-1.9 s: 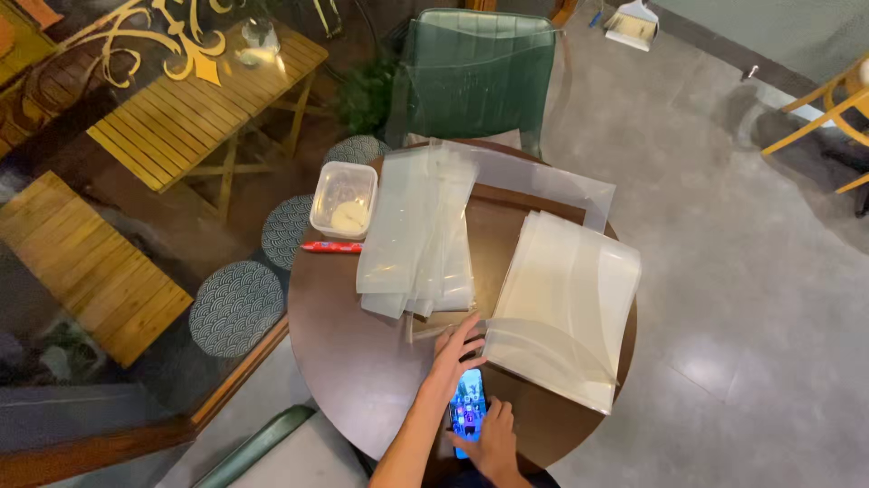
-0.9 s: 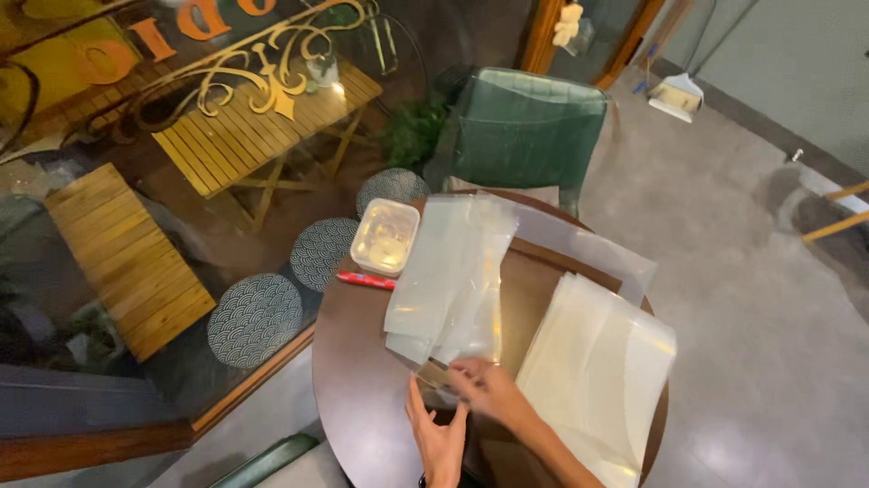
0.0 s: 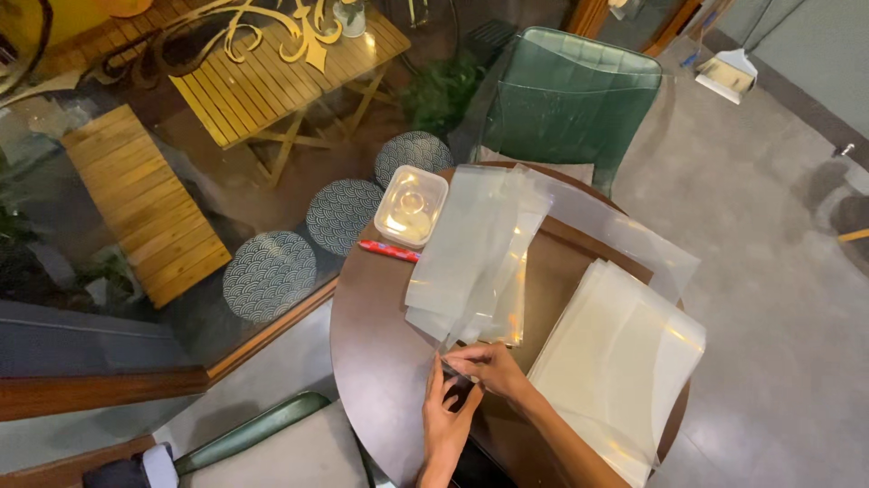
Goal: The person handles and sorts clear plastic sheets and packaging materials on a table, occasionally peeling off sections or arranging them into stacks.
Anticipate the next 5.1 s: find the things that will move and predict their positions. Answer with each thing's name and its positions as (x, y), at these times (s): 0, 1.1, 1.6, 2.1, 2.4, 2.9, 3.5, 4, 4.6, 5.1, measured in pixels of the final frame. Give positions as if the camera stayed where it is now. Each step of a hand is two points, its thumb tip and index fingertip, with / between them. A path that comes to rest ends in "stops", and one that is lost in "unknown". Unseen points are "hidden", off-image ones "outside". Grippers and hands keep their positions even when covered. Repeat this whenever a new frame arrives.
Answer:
left hand: (478, 387)/(434, 354) (480, 394)/(432, 354) (481, 393)/(432, 353) (479, 392)/(430, 352) (478, 393)/(431, 352) (478, 392)/(431, 352) (460, 369)/(435, 352) (449, 366)/(435, 351) (456, 365)/(433, 349) (456, 381)/(435, 356)
right hand: (451, 363)/(443, 358) (465, 381)/(464, 383) (465, 380)/(462, 380) (464, 378)/(463, 382) (466, 372)/(467, 380) (463, 377)/(464, 381) (461, 369)/(462, 376) (460, 376)/(461, 377) (463, 366)/(465, 373) (472, 349)/(473, 354)

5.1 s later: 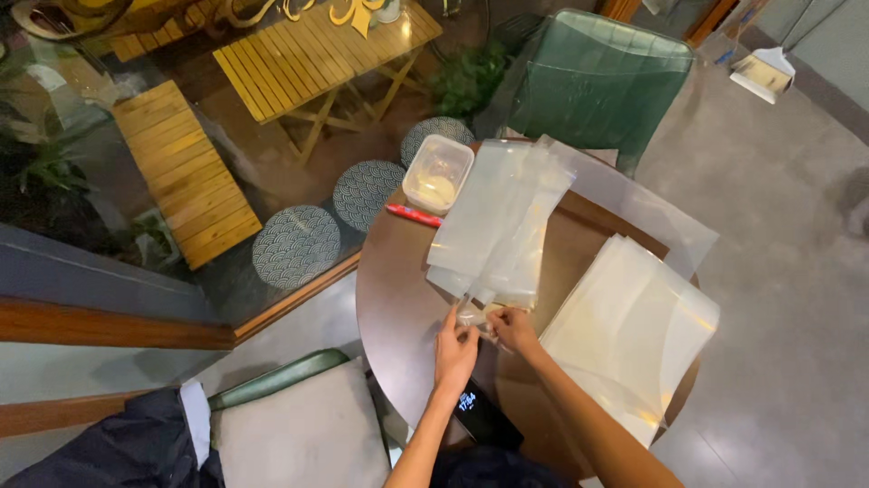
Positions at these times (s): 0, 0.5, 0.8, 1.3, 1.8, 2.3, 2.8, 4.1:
folded clear plastic loop: (630, 203) (627, 209) (626, 213) (626, 203) (623, 198) (619, 206) (606, 190) (612, 213)
thin clear protective film: (481, 319) (485, 313) (500, 307) (495, 302) (499, 326) (499, 322) (493, 308) (528, 293)
left hand: (474, 327)/(454, 307) (471, 317)/(459, 307) (475, 313)/(473, 323) (471, 300)/(471, 311) (474, 326)/(475, 326) (468, 328)/(461, 330) (472, 313)/(465, 315) (468, 299)/(470, 304)
right hand: (488, 313)/(488, 318) (487, 305)/(486, 309) (509, 306)/(503, 298) (499, 300)/(494, 301) (506, 309)/(502, 324) (508, 314)/(502, 326) (492, 289)/(483, 304) (527, 277)/(528, 278)

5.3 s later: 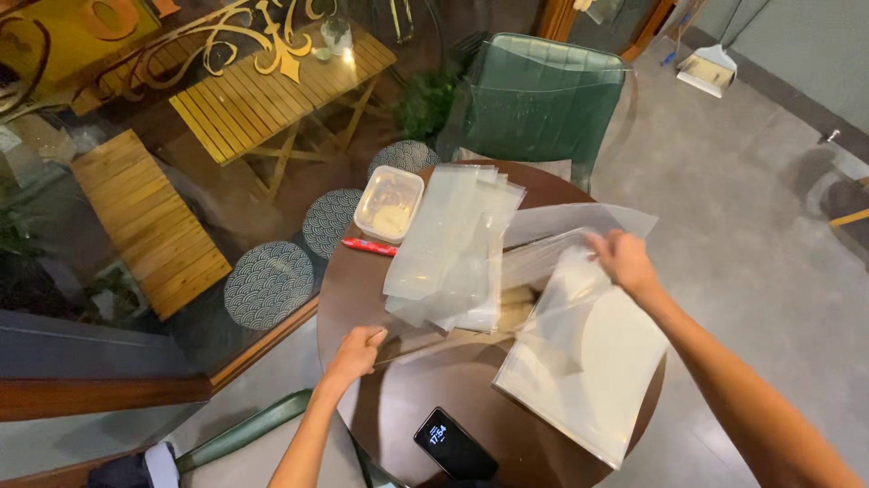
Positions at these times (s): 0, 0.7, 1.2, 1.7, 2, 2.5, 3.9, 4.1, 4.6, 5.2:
folded clear plastic loop: (563, 221) (564, 206) (570, 204) (541, 223) (515, 214) (536, 186) (545, 187) (550, 190) (545, 189) (542, 198)
thin clear protective film: (559, 264) (557, 230) (570, 205) (645, 191) (637, 205) (562, 313) (579, 346) (595, 344) (626, 307) (678, 310)
left hand: (383, 335)/(383, 334) (445, 296)/(420, 263) (479, 255)/(479, 252) (403, 228)/(405, 229) (389, 244)/(388, 254) (425, 230)/(428, 231) (517, 349)/(489, 330) (508, 359)/(485, 333) (486, 362)/(464, 336) (465, 350)/(460, 358)
right hand: (583, 235)/(599, 258) (586, 218)/(580, 230) (596, 203)/(605, 206) (710, 209)/(703, 204) (674, 221)/(671, 226) (555, 347)/(557, 306) (579, 343)/(600, 342) (598, 344)/(604, 345) (623, 306)/(627, 299) (687, 288)/(692, 268)

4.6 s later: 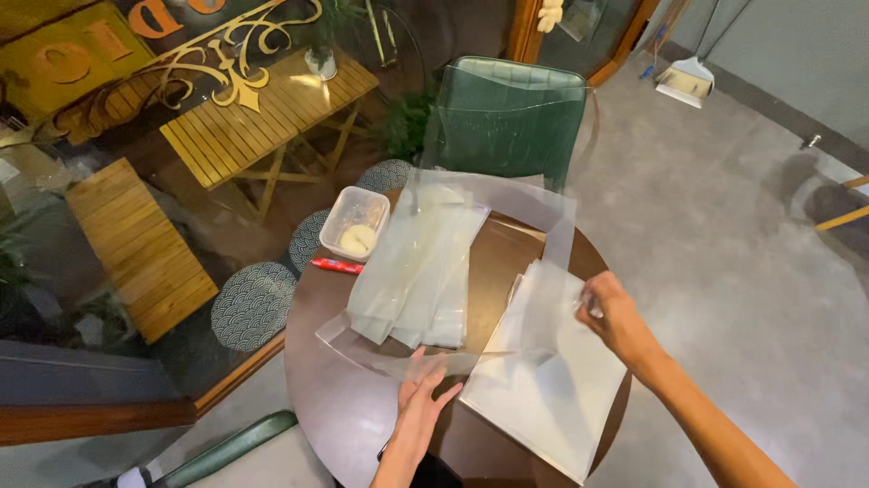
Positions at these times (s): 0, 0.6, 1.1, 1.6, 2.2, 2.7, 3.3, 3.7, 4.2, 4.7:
folded clear plastic loop: (500, 199) (494, 208) (493, 212) (486, 209) (486, 209) (486, 209) (486, 209) (486, 209) (487, 212) (496, 208)
thin clear protective film: (577, 312) (622, 313) (542, 315) (458, 279) (482, 325) (489, 358) (465, 363) (450, 367) stops
left hand: (440, 370)/(424, 346) (420, 358)/(417, 367) (400, 350)/(382, 336) (434, 254)/(445, 244) (469, 304)/(478, 295) (483, 348)/(491, 342) (399, 297)/(415, 325) (441, 316)/(439, 295) (475, 401)/(438, 394) (472, 401)/(443, 360)
right hand: (579, 312)/(582, 304) (634, 291)/(638, 272) (539, 313)/(541, 297) (473, 303)/(451, 276) (483, 312)/(457, 304) (501, 320)/(456, 323) (493, 367)/(529, 334) (489, 377)/(512, 354) (513, 401)/(510, 383) (544, 386)/(541, 363)

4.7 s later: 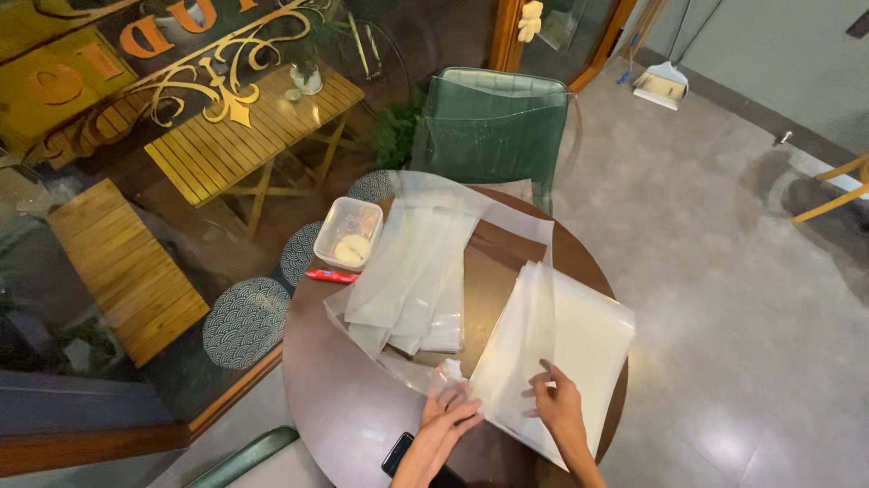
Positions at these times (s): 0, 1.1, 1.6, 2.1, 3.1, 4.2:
folded clear plastic loop: (489, 213) (499, 223) (517, 249) (521, 250) (520, 259) (469, 289)
left hand: (474, 404)/(443, 365) (472, 400)/(436, 366) (432, 378)/(420, 360) (398, 386)/(398, 367) (402, 401)/(386, 363) (390, 355)/(391, 302)
right hand: (543, 385)/(539, 363) (523, 405)/(524, 401) (535, 394)/(554, 412) (435, 454)/(426, 437) (467, 449)/(464, 431) (468, 460)/(458, 369)

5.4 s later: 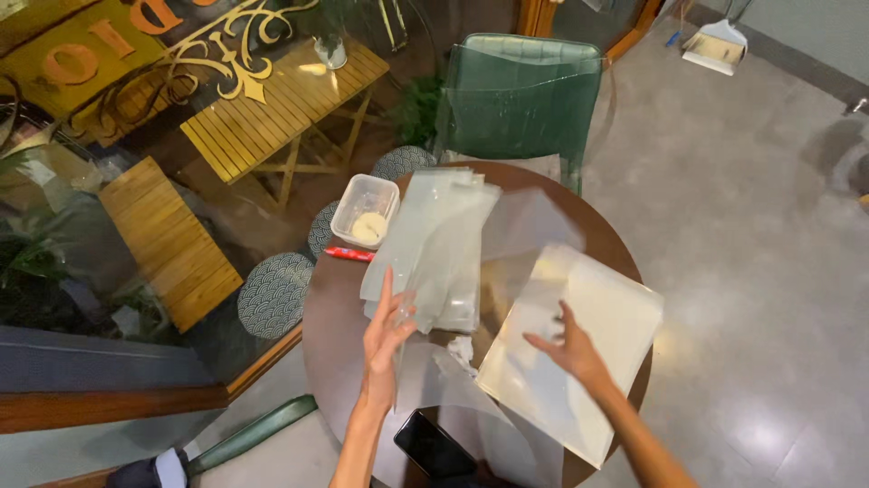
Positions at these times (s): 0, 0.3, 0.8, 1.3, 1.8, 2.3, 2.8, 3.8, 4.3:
folded clear plastic loop: (516, 251) (507, 260) (585, 227) (564, 218) (561, 233) (552, 195) (519, 192) stops
left hand: (408, 323)/(386, 270) (383, 325)/(363, 282) (419, 355)/(411, 346) (458, 391)/(417, 369) (476, 219)/(465, 195) (528, 128)/(515, 149) (507, 140)/(497, 169) (505, 141)/(494, 171) (505, 145)/(490, 175)
right hand: (528, 337)/(563, 301) (542, 316)/(544, 305) (546, 203)/(550, 207) (518, 223)/(520, 186) (554, 190)/(549, 187) (538, 164)/(531, 159) (524, 172)/(510, 156) (525, 172)/(507, 161) (523, 179)/(514, 173)

